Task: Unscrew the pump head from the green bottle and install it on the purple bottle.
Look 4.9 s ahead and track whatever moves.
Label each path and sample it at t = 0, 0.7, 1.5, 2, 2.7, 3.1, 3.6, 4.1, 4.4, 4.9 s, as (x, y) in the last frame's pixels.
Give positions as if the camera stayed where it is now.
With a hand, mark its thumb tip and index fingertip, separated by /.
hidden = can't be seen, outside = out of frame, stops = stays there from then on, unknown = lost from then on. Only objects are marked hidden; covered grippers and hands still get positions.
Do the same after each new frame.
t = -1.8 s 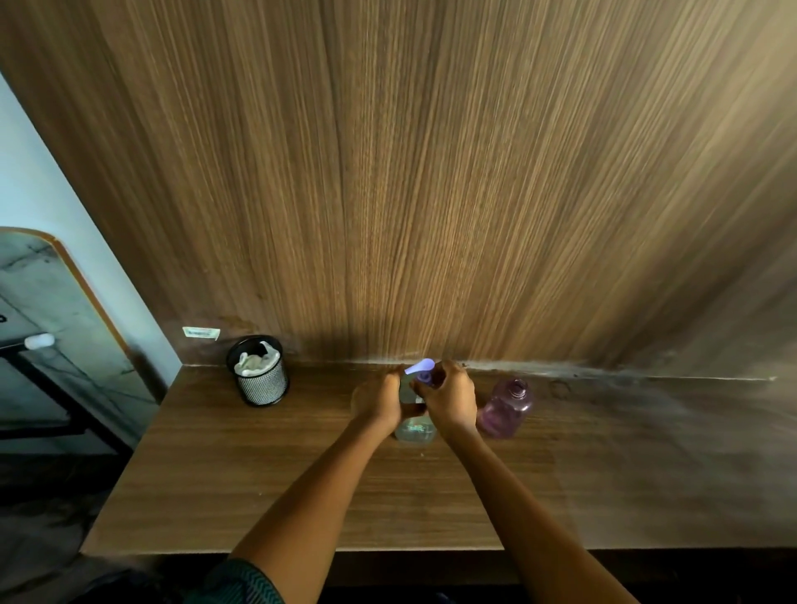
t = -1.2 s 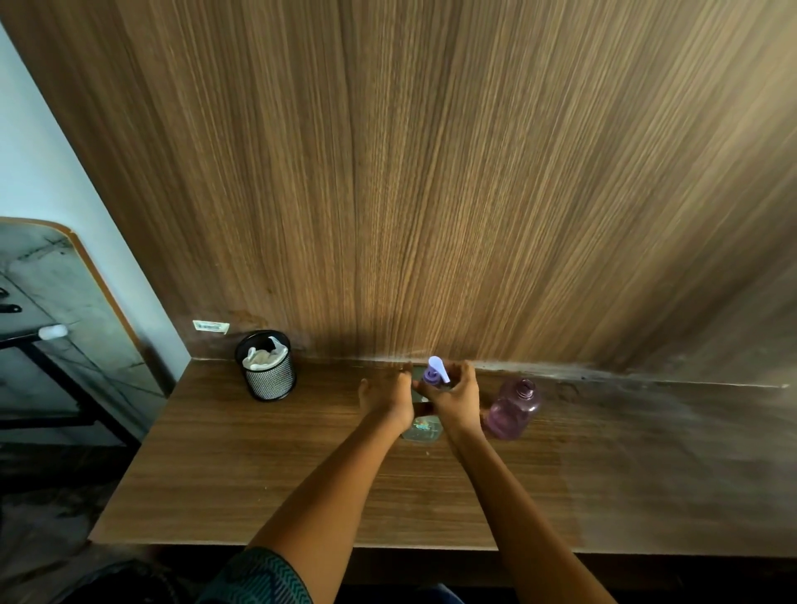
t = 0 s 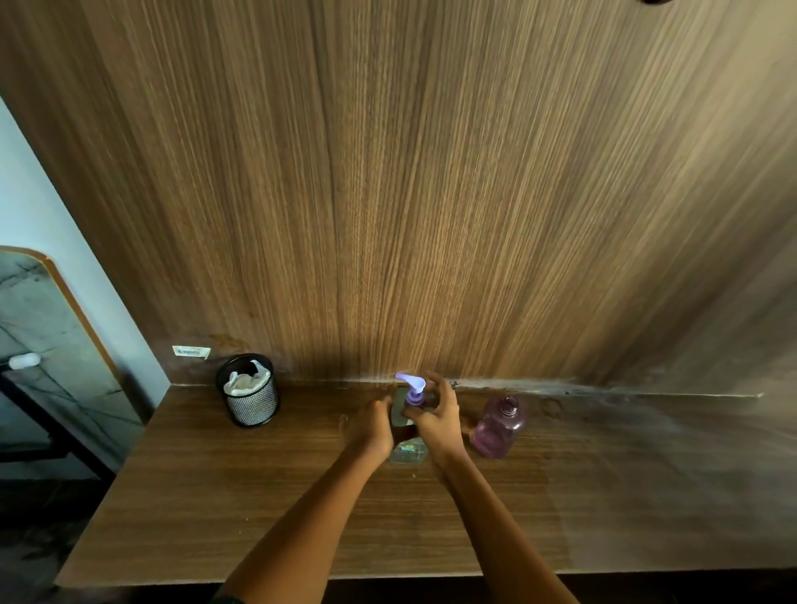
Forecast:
lavender pump head: (415, 391) (417, 391) (418, 389) (416, 387) (416, 388) (415, 391) (473, 337) (585, 343) (558, 362) (521, 377)
left hand: (391, 406)/(395, 402) (409, 411)/(402, 401) (405, 409)/(391, 377) (410, 414)/(396, 381) (408, 415)/(393, 382) (409, 419)/(395, 381) (426, 429)/(388, 379) (505, 417)/(496, 359) (526, 435)/(493, 388) (531, 434)/(507, 403)
right hand: (398, 408)/(417, 377) (397, 408)/(409, 382) (393, 403)/(417, 387) (409, 408)/(409, 392) (407, 407)/(409, 394) (402, 412)/(414, 393) (460, 353)/(464, 336) (568, 360)/(569, 348) (547, 377)/(546, 365) (518, 392)/(515, 377)

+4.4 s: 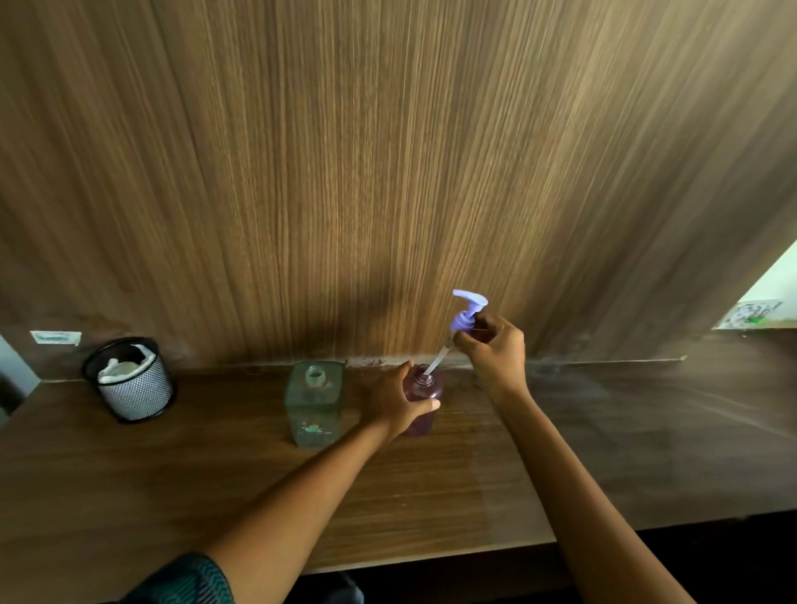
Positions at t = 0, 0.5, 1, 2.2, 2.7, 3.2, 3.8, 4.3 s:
lavender pump head: (464, 319) (431, 340) (429, 360) stops
left hand: (442, 406)/(412, 360) (445, 403)/(425, 375) (432, 395)/(429, 373) (402, 374)/(418, 367) (406, 374)/(422, 370) (402, 379)/(419, 380) (403, 381)/(419, 383) (407, 381)/(414, 371)
right hand: (456, 337)/(455, 325) (430, 359)/(428, 342) (418, 380)/(430, 368) (417, 375)/(422, 361) (421, 374)/(433, 343) (406, 377)/(434, 353) (402, 373)/(430, 365) (411, 372)/(431, 371)

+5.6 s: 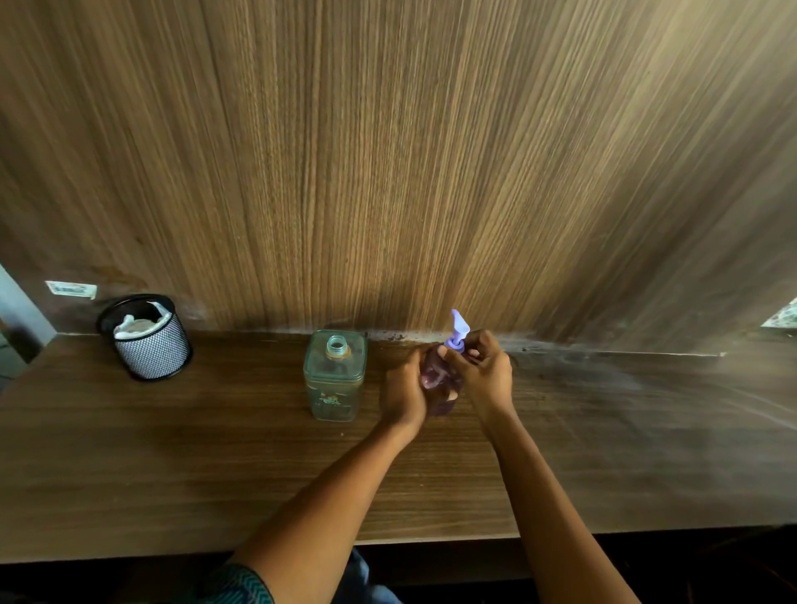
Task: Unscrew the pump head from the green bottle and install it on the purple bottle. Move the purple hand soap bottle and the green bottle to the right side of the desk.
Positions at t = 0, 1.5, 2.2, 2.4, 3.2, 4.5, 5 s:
lavender pump head: (458, 335) (453, 342) (462, 344) (467, 375) (476, 383) stops
square green bottle: (335, 375) (334, 378) (265, 372) (265, 373) (255, 378) stops
purple soap bottle: (440, 380) (432, 382) (439, 386) (448, 420) (454, 429) (453, 420) (451, 421)
left hand: (439, 371)/(439, 350) (359, 375)/(341, 322) (294, 376)/(273, 333) (294, 376)/(273, 335) (319, 389)/(309, 353) (466, 482)/(456, 453) unknown
right hand: (442, 354)/(453, 350) (431, 365)/(469, 313) (433, 368)/(470, 311) (441, 414)/(464, 341) (470, 403)/(485, 363) (442, 424)/(482, 365) (442, 423)/(476, 368)

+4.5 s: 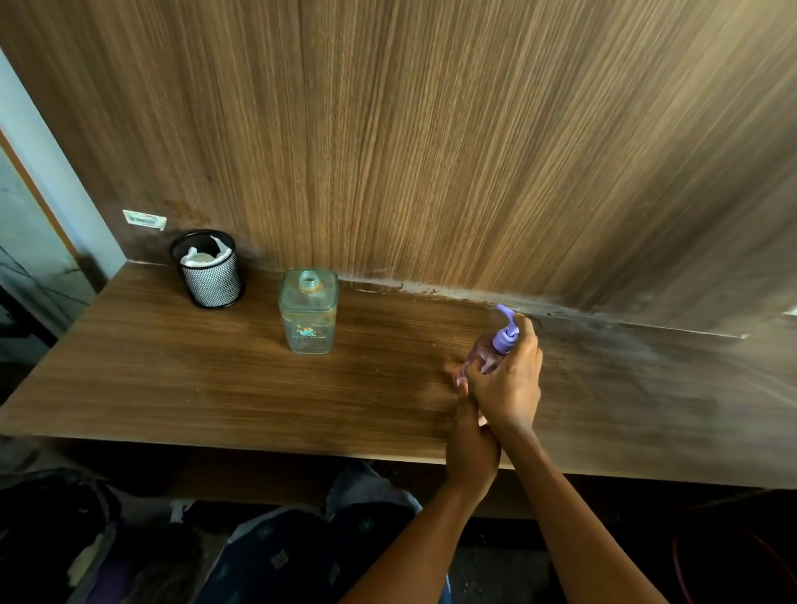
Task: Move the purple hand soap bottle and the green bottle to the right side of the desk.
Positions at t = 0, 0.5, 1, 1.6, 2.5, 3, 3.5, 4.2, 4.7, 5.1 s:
lavender pump head: (507, 333) (507, 334) (508, 333) (511, 332) (510, 333) (508, 334) (507, 328) (543, 309) (554, 272) (555, 273)
purple soap bottle: (483, 362) (481, 363) (483, 362) (485, 361) (483, 362) (483, 362) (485, 360) (516, 347) (530, 307) (525, 310)
right hand: (472, 366)/(515, 316) (472, 365)/(509, 319) (474, 367)/(513, 315) (474, 367)/(510, 315) (476, 369)/(517, 312) (476, 365)/(513, 315) (471, 364)/(521, 305) (505, 343)/(541, 327) (521, 303)/(550, 293) (519, 319)/(579, 304)

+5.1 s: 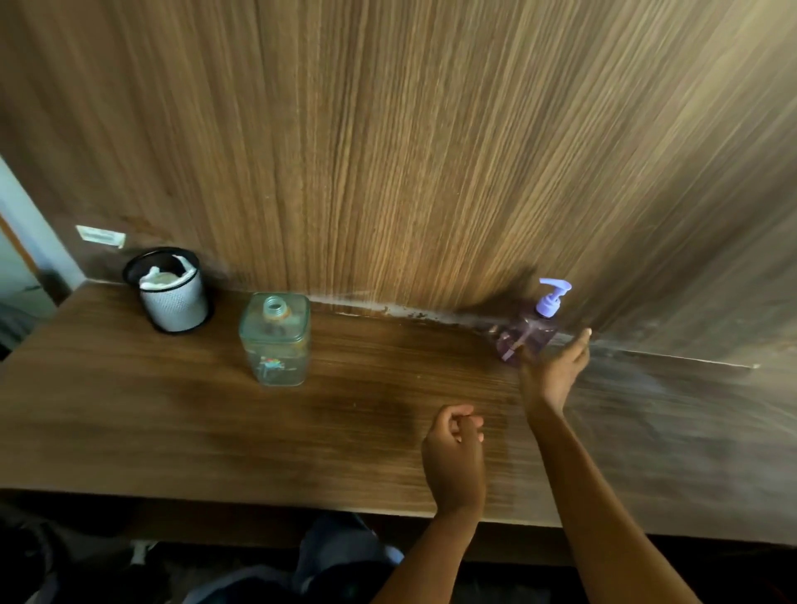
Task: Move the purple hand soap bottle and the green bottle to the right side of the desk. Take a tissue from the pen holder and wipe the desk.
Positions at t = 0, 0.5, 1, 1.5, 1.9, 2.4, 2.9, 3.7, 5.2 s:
square green bottle: (276, 339) (276, 339) (272, 333) (327, 338) (540, 368) (547, 371) stops
white tissue: (163, 278) (163, 278) (163, 278) (163, 278) (163, 278) (163, 278) (163, 278) (163, 278) (135, 248)
left hand: (468, 413)/(482, 406) (282, 379)/(300, 360) (232, 337)/(245, 323) (262, 373)/(276, 363) (323, 447)/(311, 397) (323, 447)/(312, 397) (298, 410)/(295, 391) (145, 267)/(147, 261) (110, 224)/(128, 230)
right hand: (512, 348)/(578, 333) (355, 374)/(353, 355) (236, 336)/(294, 313) (293, 345)/(344, 320) (526, 369)/(572, 350) (535, 371)/(576, 348) (484, 381)/(520, 355) (241, 349)/(231, 342) (229, 365)/(218, 361)

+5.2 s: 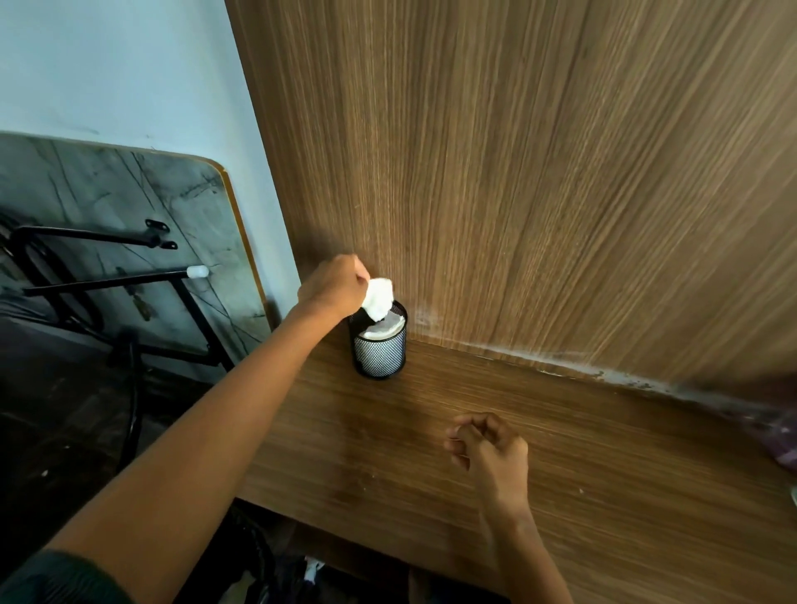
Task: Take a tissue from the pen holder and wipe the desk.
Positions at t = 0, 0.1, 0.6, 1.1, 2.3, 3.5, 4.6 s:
white tissue: (377, 299) (386, 273) (534, 451) (613, 465) (618, 485) (647, 443) (661, 493)
left hand: (359, 275)/(368, 280) (363, 259)/(374, 260) (517, 460)/(527, 433) (581, 419)/(615, 450) (599, 465)/(582, 433) (591, 454)/(608, 445) (527, 422)/(543, 415)
right hand: (459, 425)/(452, 421) (463, 423)/(456, 420) (553, 421)/(535, 419) (647, 455)/(647, 452) (670, 486)/(682, 464) (572, 441)/(612, 412) (615, 532)/(620, 453)

